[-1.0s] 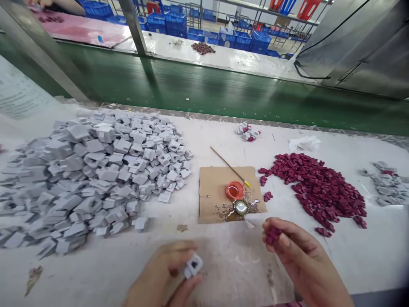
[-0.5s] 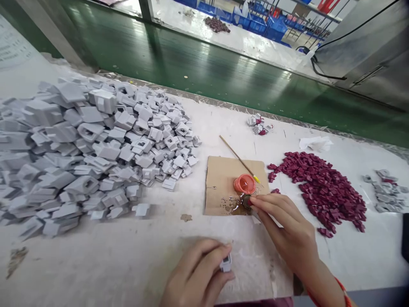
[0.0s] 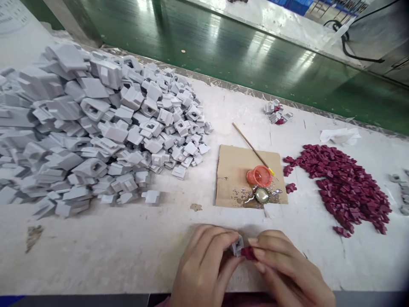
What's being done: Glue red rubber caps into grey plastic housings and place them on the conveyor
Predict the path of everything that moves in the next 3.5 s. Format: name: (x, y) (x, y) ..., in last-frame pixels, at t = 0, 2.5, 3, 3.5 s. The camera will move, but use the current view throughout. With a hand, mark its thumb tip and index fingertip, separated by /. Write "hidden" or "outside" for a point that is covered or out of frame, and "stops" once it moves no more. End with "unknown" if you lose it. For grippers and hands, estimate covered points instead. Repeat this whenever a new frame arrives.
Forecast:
grey plastic housing: hidden (233, 263) (224, 269) (234, 264)
red rubber cap: hidden (303, 238) (283, 200) (263, 193)
left hand: (235, 252)/(238, 242) (244, 273)/(238, 254) (247, 285)/(239, 259) (225, 264)/(230, 253)
right hand: (262, 262)/(256, 257) (302, 237)/(296, 223) (289, 213)/(288, 204) (275, 202)/(264, 196)

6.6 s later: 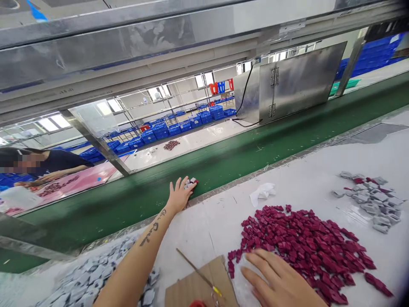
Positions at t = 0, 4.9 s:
bunch of grey housings with red caps: (190, 183) (57, 258)
left hand: (195, 194)/(197, 184) (173, 245)/(178, 233)
right hand: (242, 279)/(232, 267) outside

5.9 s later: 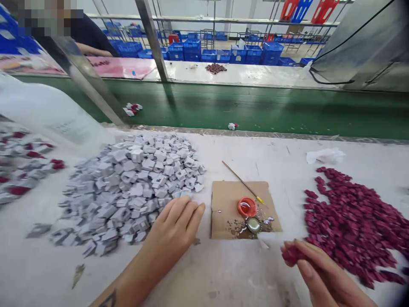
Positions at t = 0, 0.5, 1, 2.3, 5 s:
grey plastic housing: hidden hidden (229, 273) (235, 281) (175, 133)
red rubber cap: (291, 255) (271, 240) (247, 224) (221, 252) (172, 131)
left hand: (188, 212)/(202, 206) (183, 221)/(203, 213) (227, 283)/(227, 262) (234, 295)/(235, 270) (225, 292)/(227, 273)
right hand: (297, 258)/(293, 241) (288, 246)/(284, 237) (266, 235)/(254, 227) (266, 290)/(256, 280) (267, 238)/(249, 229)

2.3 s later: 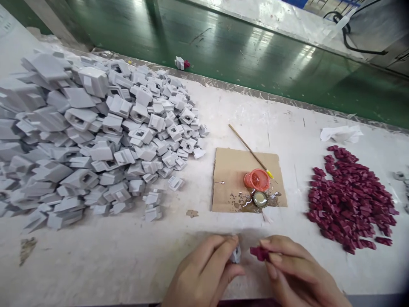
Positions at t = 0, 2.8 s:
grey plastic housing: (236, 253) (173, 25)
red rubber cap: (259, 253) (166, 21)
left hand: (238, 270)/(238, 244) (233, 273)/(235, 252)
right hand: (273, 265)/(271, 262) (281, 216)/(267, 206)

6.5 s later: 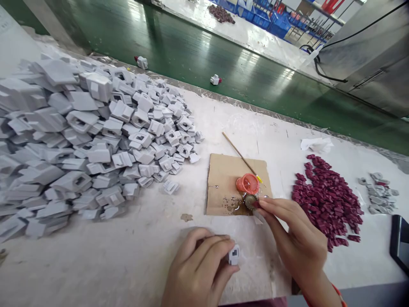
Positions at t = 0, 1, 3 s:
grey plastic housing: (234, 254) (232, 255) (270, 77)
red rubber cap: (257, 204) (243, 247) (276, 78)
left hand: (233, 262)/(234, 246) (230, 258)/(236, 245) (151, 204)/(187, 193)
right hand: (264, 214)/(259, 208) (250, 260)/(243, 253) (308, 237)/(295, 225)

